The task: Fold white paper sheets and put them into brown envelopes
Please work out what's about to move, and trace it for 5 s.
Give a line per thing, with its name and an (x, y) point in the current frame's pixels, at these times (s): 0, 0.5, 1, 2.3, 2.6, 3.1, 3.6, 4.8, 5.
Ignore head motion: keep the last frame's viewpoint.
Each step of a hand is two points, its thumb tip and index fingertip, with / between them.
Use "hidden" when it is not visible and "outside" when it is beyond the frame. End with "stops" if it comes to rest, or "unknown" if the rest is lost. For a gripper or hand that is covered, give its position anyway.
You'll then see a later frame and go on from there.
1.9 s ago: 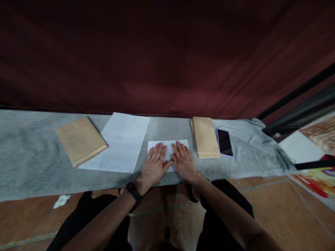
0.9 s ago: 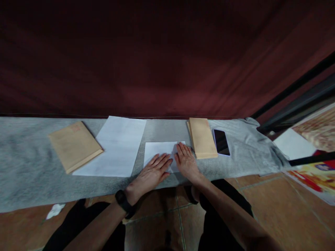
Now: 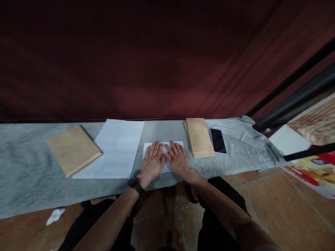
left hand: (163, 156)/(163, 145) (160, 156)/(154, 144) (167, 170)/(170, 160) (163, 159)/(165, 149) (160, 157)/(161, 146) (155, 157)/(152, 146) (155, 156)/(152, 145) (161, 161)/(165, 153) (153, 165)/(158, 158)
right hand: (167, 155)/(166, 146) (173, 155)/(176, 144) (173, 157)/(174, 147) (167, 157)/(167, 148) (174, 156)/(179, 147) (182, 164)/(186, 155) (183, 160)/(184, 162) (181, 178)/(169, 171) (179, 172)/(170, 167)

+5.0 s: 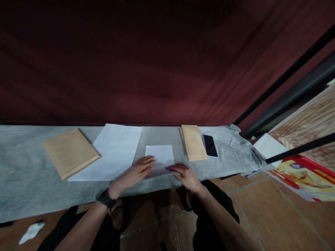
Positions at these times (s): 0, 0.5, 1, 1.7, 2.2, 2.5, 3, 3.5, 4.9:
folded white paper sheet: (160, 162) (161, 156) stops
left hand: (151, 167)/(156, 161) (150, 162)/(150, 165) (148, 156)/(146, 161) (147, 156)/(147, 158) (146, 156)/(145, 154) (164, 161)/(162, 150) (158, 162)/(154, 151) (152, 162)/(149, 152) (158, 158)/(155, 149)
right hand: (175, 174)/(167, 169) (173, 159)/(173, 158) (172, 155)/(174, 150) (167, 156)/(165, 151) (160, 162)/(160, 153) (162, 164)/(160, 154) (168, 160)/(169, 150) (176, 160)/(175, 151) (171, 162)/(170, 153)

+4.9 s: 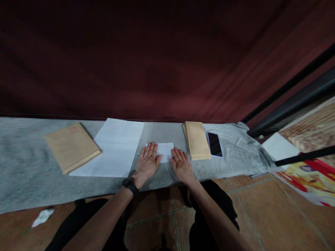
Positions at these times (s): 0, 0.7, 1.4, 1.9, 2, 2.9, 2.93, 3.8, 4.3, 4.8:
folded white paper sheet: (160, 153) (160, 152) (159, 152) (163, 146) (164, 148) (166, 153) stops
left hand: (160, 156)/(156, 146) (160, 161)/(160, 150) (167, 162)/(167, 153) (160, 147)/(160, 145) (159, 149)/(157, 147) (163, 160)/(163, 151) (166, 161)/(165, 151) (164, 161)/(157, 148) stops
right hand: (172, 161)/(172, 151) (170, 163)/(170, 152) (175, 154)/(172, 150) (175, 153)/(174, 146) (175, 153)/(178, 144) (166, 165)/(163, 155) (167, 165)/(164, 155) (176, 162)/(177, 152) (174, 163)/(175, 151) (166, 167)/(167, 155)

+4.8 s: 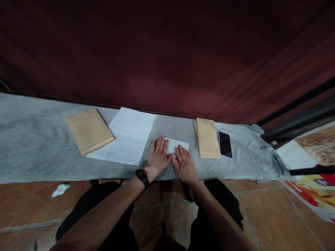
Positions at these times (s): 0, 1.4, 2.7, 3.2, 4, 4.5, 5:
left hand: (173, 154)/(167, 141) (163, 153)/(161, 141) (168, 166)/(166, 151) (165, 162)/(162, 150) (171, 166)/(175, 153) (170, 169)/(166, 153) (168, 162)/(166, 149)
right hand: (174, 161)/(176, 149) (182, 159)/(185, 148) (177, 167)/(181, 154) (183, 163)/(186, 153) (172, 165)/(174, 153) (180, 167)/(184, 154) (185, 162)/(186, 151)

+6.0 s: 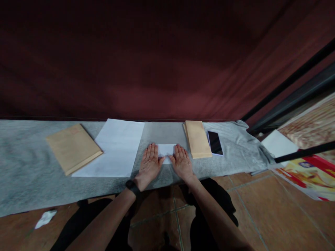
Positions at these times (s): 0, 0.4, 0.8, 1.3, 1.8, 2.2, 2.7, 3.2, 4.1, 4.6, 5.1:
folded white paper sheet: (166, 153) (166, 154) (166, 154) (166, 154) (167, 155) (175, 146) (165, 155) stops
left hand: (163, 158)/(156, 146) (160, 159)/(154, 147) (158, 157)/(154, 147) (155, 151)/(153, 143) (157, 150)/(154, 142) (163, 151)/(157, 142) (153, 152)/(151, 136) (164, 157)/(165, 147) (165, 170)/(165, 156) (163, 165)/(160, 152) (181, 162)/(183, 152)
right hand: (171, 157)/(175, 147) (173, 158)/(178, 147) (173, 158)/(178, 147) (165, 166)/(168, 153) (164, 167)/(167, 152) (182, 149)/(176, 148) (179, 155)/(179, 148) (180, 158)/(179, 149) (171, 170)/(173, 156) (175, 170)/(176, 156) (178, 169)/(176, 158)

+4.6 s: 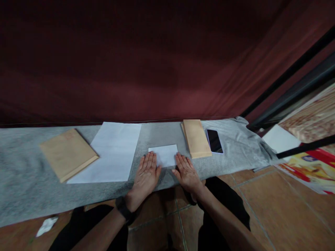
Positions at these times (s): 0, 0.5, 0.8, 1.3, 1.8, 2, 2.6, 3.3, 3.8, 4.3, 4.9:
left hand: (161, 167)/(158, 154) (180, 162)/(181, 152) (176, 159)/(177, 150) (169, 159)/(170, 149) (163, 160)/(161, 149) (162, 161)/(158, 150) (157, 163)/(154, 151) (160, 164)/(159, 152) (172, 177)/(174, 163) unknown
right hand: (174, 171)/(175, 157) (177, 170)/(175, 158) (176, 168)/(175, 158) (175, 159)/(173, 152) (171, 158)/(171, 148) (171, 159)/(172, 148) (168, 164)/(173, 149) (176, 162)/(174, 150) (177, 161)/(174, 150) (180, 160)/(174, 152) (179, 164)/(172, 154)

